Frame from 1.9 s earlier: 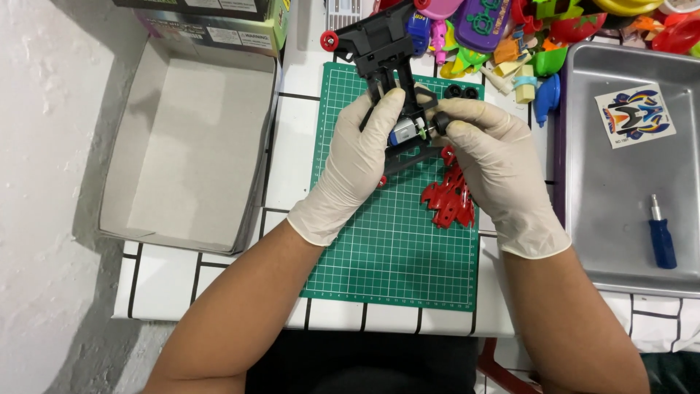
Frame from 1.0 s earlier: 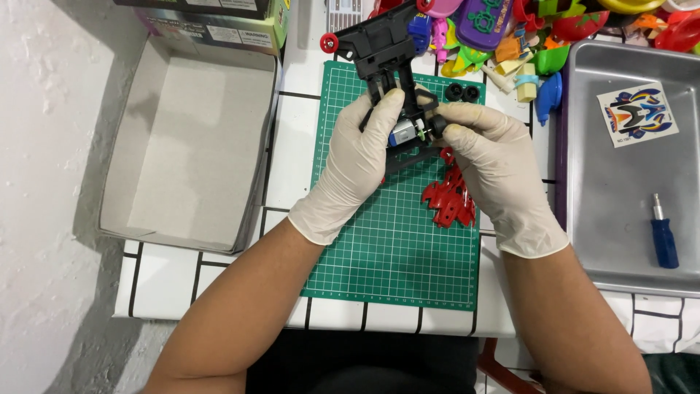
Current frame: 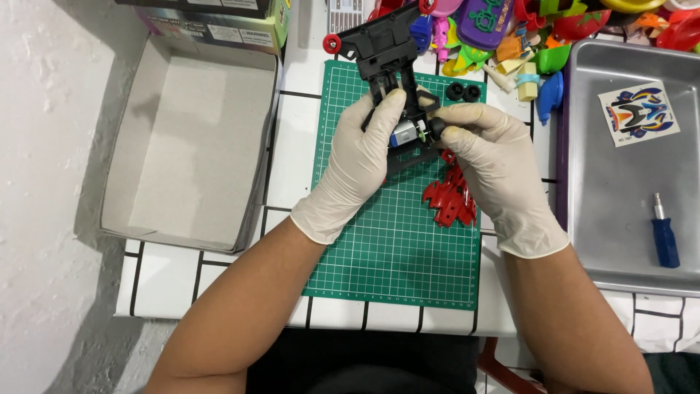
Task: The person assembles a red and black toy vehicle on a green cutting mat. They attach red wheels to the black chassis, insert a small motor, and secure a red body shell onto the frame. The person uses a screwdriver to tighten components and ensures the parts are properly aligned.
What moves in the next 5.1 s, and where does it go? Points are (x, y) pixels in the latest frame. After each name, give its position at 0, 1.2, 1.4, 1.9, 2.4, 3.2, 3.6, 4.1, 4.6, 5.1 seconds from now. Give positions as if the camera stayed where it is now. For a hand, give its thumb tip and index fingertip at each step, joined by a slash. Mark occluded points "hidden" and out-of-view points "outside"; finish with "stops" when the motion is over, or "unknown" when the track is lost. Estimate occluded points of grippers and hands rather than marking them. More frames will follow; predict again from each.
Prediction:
black toy car chassis: (396, 95) (401, 80) (402, 81) (402, 80) (402, 82) (427, 129) (429, 144) (426, 148) (420, 153) (385, 164)
black toy wheel: (437, 128) (442, 116) (442, 121) (444, 120) (441, 125) hidden hidden hidden hidden (406, 203)
left hand: (418, 84)/(426, 83) (411, 86)/(410, 71) (415, 89)/(412, 73) (416, 88)/(414, 72) (414, 90)/(412, 72) (432, 134)/(440, 140) (440, 147)/(449, 155) (431, 143)/(429, 164) (424, 110)/(416, 133) (324, 61)/(334, 39)
right hand: (438, 127)/(436, 107) (476, 102)/(452, 131) (485, 98)/(466, 111) (457, 117)/(453, 94) (457, 114)/(439, 133) (457, 121)/(464, 81) (450, 128)/(453, 84) (449, 133)/(446, 87) (446, 128)/(448, 88) (402, 142)/(389, 109)

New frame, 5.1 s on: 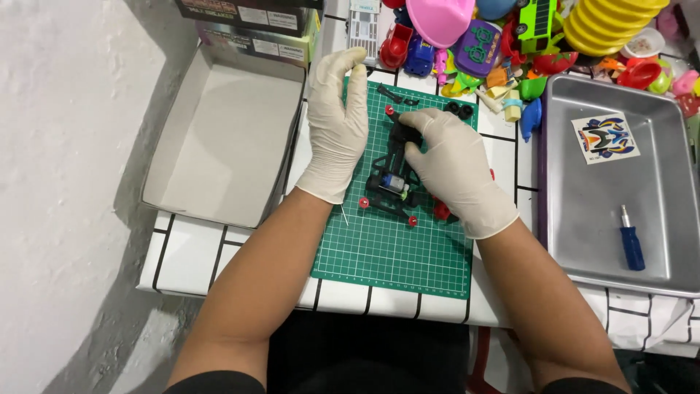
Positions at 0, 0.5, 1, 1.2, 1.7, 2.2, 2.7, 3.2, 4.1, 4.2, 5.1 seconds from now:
thin metal axle: (345, 214) (345, 214) (345, 214) (345, 214) (345, 214) (345, 214) (345, 214) (345, 214) (364, 191) (394, 149) (417, 116)
left hand: (358, 70)/(365, 55) (364, 72)/(373, 62) (373, 78)/(386, 72) (383, 83)/(395, 78) (386, 95)/(399, 91) (387, 104)/(398, 104) (391, 106)/(397, 110) (337, 197)/(346, 191) (330, 169)/(338, 189) (373, 136)/(371, 144) (403, 118)/(412, 120)
right hand: (411, 145)/(401, 117) (400, 150)/(390, 125) (475, 100)/(474, 117) (488, 96)/(493, 130) (516, 95)/(503, 112) (500, 100)/(497, 103) (586, 109)/(571, 102) (551, 107)/(543, 97) (488, 114)/(480, 96) (476, 113)/(477, 94) (443, 126)/(458, 90)

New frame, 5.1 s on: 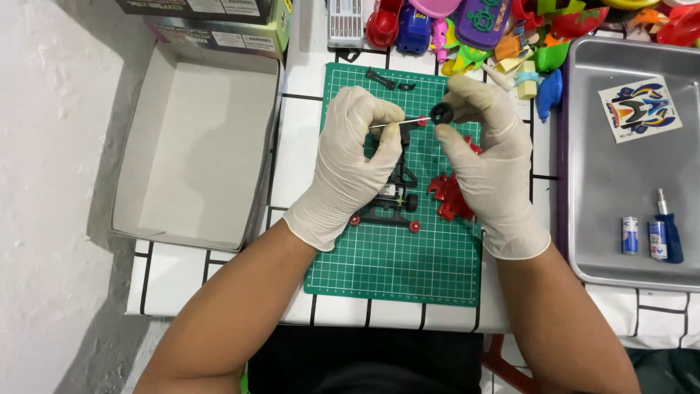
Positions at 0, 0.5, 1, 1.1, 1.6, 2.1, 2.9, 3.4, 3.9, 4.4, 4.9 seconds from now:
thin metal axle: (402, 123) (396, 127) (399, 125) (403, 124) (414, 125) (415, 126) (418, 130) (427, 113) (421, 119) stops
black toy wheel: (441, 114) (429, 123) (432, 122) (435, 121) (449, 117) (448, 119) (446, 124) (463, 105) (458, 111) (454, 110) (460, 108)
left hand: (388, 123)/(398, 126) (379, 128)/(392, 129) (381, 127)/(392, 129) (384, 123)/(396, 128) (402, 120)/(408, 129) (403, 122)/(407, 131) (406, 127)/(408, 141) (401, 116)/(406, 112) (401, 122)/(407, 121) (402, 122)/(407, 127) (409, 123)/(408, 106)
right hand: (438, 126)/(454, 83) (435, 135)/(430, 107) (437, 132)/(433, 106) (441, 132)/(434, 104) (455, 127)/(448, 99) (453, 129)/(445, 102) (450, 117)/(434, 114) (466, 115)/(464, 87) (460, 114)/(455, 95) (458, 116)/(449, 96) (457, 124)/(468, 81)

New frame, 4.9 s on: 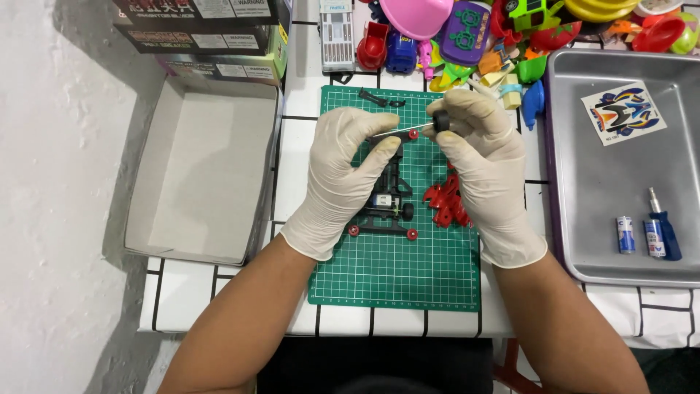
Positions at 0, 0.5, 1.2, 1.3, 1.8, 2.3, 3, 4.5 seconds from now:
black toy car chassis: (387, 184) (387, 184) (387, 184) (387, 184) (389, 182) (387, 167) (386, 163) (381, 166)
thin metal axle: (402, 130) (417, 154) (439, 130) (436, 129) (430, 130) (430, 131) (422, 129) (413, 133)
black toy wheel: (441, 121) (431, 141) (459, 117) (465, 115) (458, 119) (463, 117) (446, 123) (427, 133)
black toy wheel: (408, 211) (408, 211) (408, 211) (408, 211) (407, 213) (407, 200) stops
left hand: (396, 137)/(394, 122) (410, 156)/(416, 154) (407, 142)/(403, 102) (390, 148)/(385, 100) (377, 161)/(381, 127) (376, 143)/(383, 106) (377, 135)/(386, 98) (383, 139)/(392, 96)
right hand: (441, 136)/(448, 97) (432, 156)/(430, 127) (452, 126)/(456, 98) (459, 122)/(459, 97) (454, 123)/(451, 102) (457, 118)/(457, 101) (447, 123)/(443, 107) (420, 143)/(424, 118)

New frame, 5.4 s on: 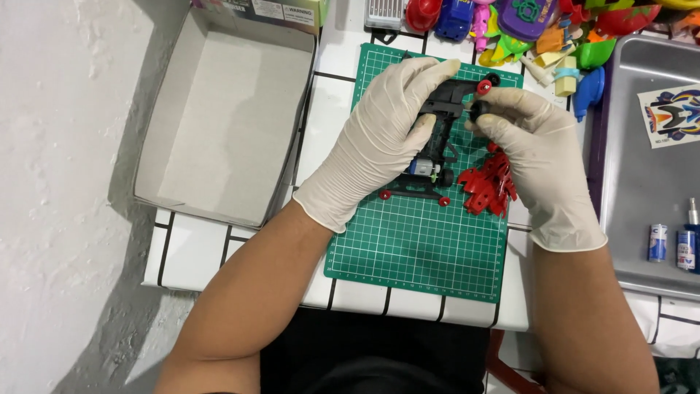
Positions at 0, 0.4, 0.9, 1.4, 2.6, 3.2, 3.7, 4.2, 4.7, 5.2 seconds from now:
black toy car chassis: (434, 138) (433, 138) (444, 120) (449, 117) (418, 125) (452, 145) stops
thin metal axle: (462, 109) (458, 109) (478, 106) (480, 103) (510, 68) (513, 100) (470, 118) (472, 128) (480, 118) (492, 126)
black toy wheel: (478, 111) (478, 111) (491, 107) (492, 103) (495, 107) (467, 109) (456, 107) (459, 118) (461, 112) (458, 110)
black toy wheel: (447, 177) (448, 178) (446, 167) (446, 164) (436, 161) (444, 164) stops
left hand: (424, 112)/(454, 63) (426, 116)/(456, 65) (443, 108)/(436, 79) (446, 109)/(452, 92) (406, 107)/(374, 124) (464, 121)/(471, 82) (459, 120)/(471, 88) (465, 135)/(471, 100) (471, 126)/(465, 88) (467, 119)/(467, 81)
right hand: (478, 119)/(482, 97) (484, 116)/(487, 98) (491, 114)/(497, 91) (499, 109)/(503, 90) (512, 112)/(489, 89) (479, 128)/(482, 100) (479, 123)/(469, 112) (480, 133)/(475, 133) (477, 116)/(474, 105) (480, 126)/(484, 117)

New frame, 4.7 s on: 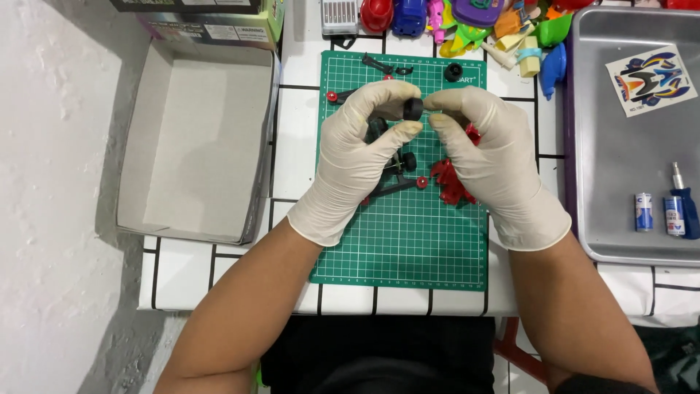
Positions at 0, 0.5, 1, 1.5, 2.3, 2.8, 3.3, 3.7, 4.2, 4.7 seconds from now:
black toy car chassis: (386, 148) (386, 148) (386, 148) (386, 148) (380, 132) (381, 105) (383, 106) (383, 106) (397, 111) (403, 118)
thin metal axle: (434, 112) (446, 118) (406, 87) (393, 101) (383, 104) (453, 70) (439, 82) (443, 77) (444, 80) (441, 83)
black toy wheel: (412, 108) (407, 108) (422, 114) (431, 108) (416, 118) (491, 84) (478, 95) (483, 85) (471, 81) (455, 84)
black toy wheel: (409, 162) (409, 162) (409, 162) (409, 162) (403, 168) (406, 151) (408, 155) (408, 155) (421, 157) (428, 166)
left hand: (425, 121)/(412, 85) (416, 115)/(409, 78) (412, 117)/(420, 71) (392, 101)/(398, 93) (363, 117)/(357, 129) (362, 88)/(368, 66) (364, 88)/(365, 64) (365, 89)/(365, 63) (384, 98)/(385, 72) (392, 105)/(392, 79)
right hand: (432, 110)/(427, 99) (435, 119)/(437, 110) (416, 126)/(425, 92) (427, 120)/(429, 90) (417, 122)/(404, 109) (487, 92)/(495, 61) (472, 101)/(481, 74) (481, 90)/(482, 65) (469, 88)/(475, 62) (459, 94)/(461, 65)

